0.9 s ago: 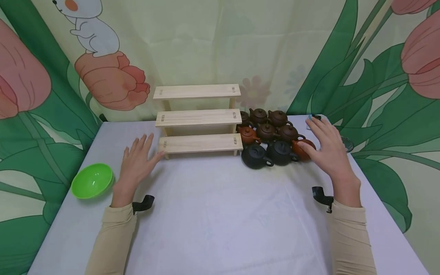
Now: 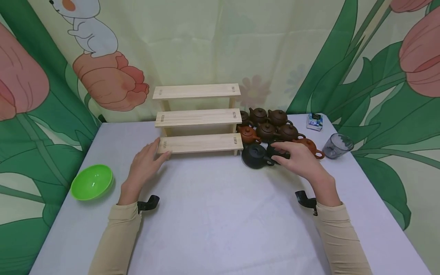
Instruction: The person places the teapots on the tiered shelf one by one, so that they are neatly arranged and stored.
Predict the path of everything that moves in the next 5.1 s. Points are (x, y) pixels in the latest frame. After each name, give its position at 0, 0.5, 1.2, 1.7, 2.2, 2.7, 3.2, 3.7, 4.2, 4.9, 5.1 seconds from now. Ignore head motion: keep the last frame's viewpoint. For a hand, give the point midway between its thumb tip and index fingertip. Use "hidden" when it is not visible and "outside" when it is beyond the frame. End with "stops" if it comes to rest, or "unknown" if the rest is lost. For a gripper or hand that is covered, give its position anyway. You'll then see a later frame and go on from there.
black clay teapot: (254, 156) (254, 156) (254, 156) (254, 156) (254, 156) (254, 162) (250, 157) (240, 146) (230, 136) (211, 125) (207, 122)
right hand: (275, 152) (268, 160) (270, 162) (268, 167) (269, 167) (273, 167) (271, 164) (260, 152) (248, 141) (227, 132) (223, 129)

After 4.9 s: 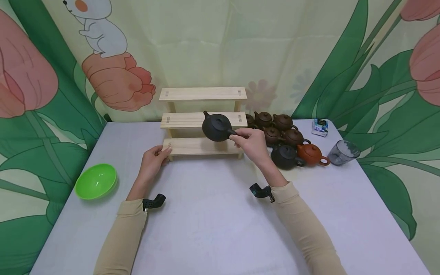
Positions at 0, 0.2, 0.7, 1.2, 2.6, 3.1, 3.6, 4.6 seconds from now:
black clay teapot: (217, 128) (213, 125) (207, 114) (198, 103) (184, 89) stops
right hand: (233, 136) (229, 133) (223, 123) (214, 110) (196, 94) (192, 97) (197, 98) (227, 112)

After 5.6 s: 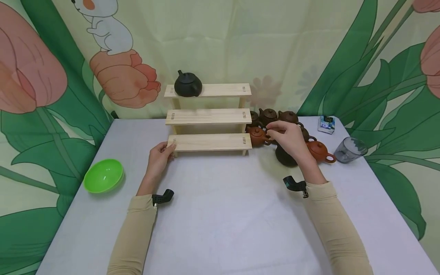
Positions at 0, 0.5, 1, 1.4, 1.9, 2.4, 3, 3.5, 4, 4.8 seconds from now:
black clay teapot: (285, 156) (285, 156) (285, 156) (285, 156) (289, 155) (287, 156) (285, 155) (281, 157) (278, 156) (258, 147)
right hand: (270, 129) (291, 140) (305, 145) (308, 158) (307, 166) (303, 170) (297, 167) (295, 166) (295, 163) (278, 154)

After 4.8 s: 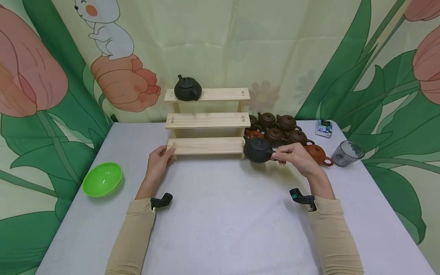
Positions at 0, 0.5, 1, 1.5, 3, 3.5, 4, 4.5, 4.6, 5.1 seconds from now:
black clay teapot: (258, 150) (251, 137) (240, 127) (232, 111) (218, 93) (215, 91) stops
right hand: (277, 158) (267, 145) (256, 136) (246, 121) (229, 100) (225, 98) (222, 96) (223, 96) (224, 96) (237, 107)

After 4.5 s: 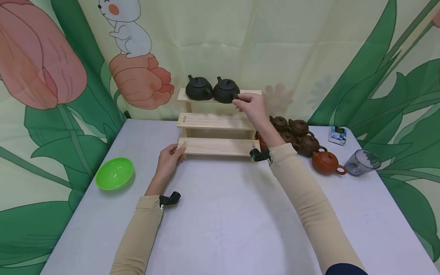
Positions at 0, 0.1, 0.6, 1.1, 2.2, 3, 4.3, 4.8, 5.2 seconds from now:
right hand: (236, 98) (237, 98) (250, 109) (264, 123) (279, 142) (310, 143) (343, 162) (340, 168) (339, 170)

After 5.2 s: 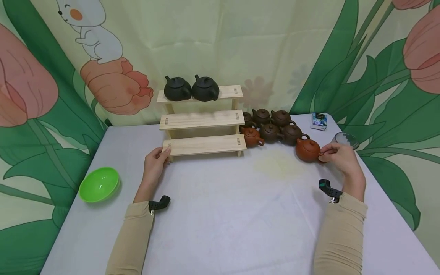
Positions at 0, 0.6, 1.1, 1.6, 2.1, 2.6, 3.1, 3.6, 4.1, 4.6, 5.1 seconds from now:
large red clay teapot: (308, 150) (306, 152) (303, 152) (280, 151) (270, 137) (260, 121) (251, 99) (237, 88) (232, 85) stops
right hand: (322, 155) (318, 155) (317, 156) (297, 150) (287, 138) (279, 122) (268, 100) (252, 89) (245, 84) stops

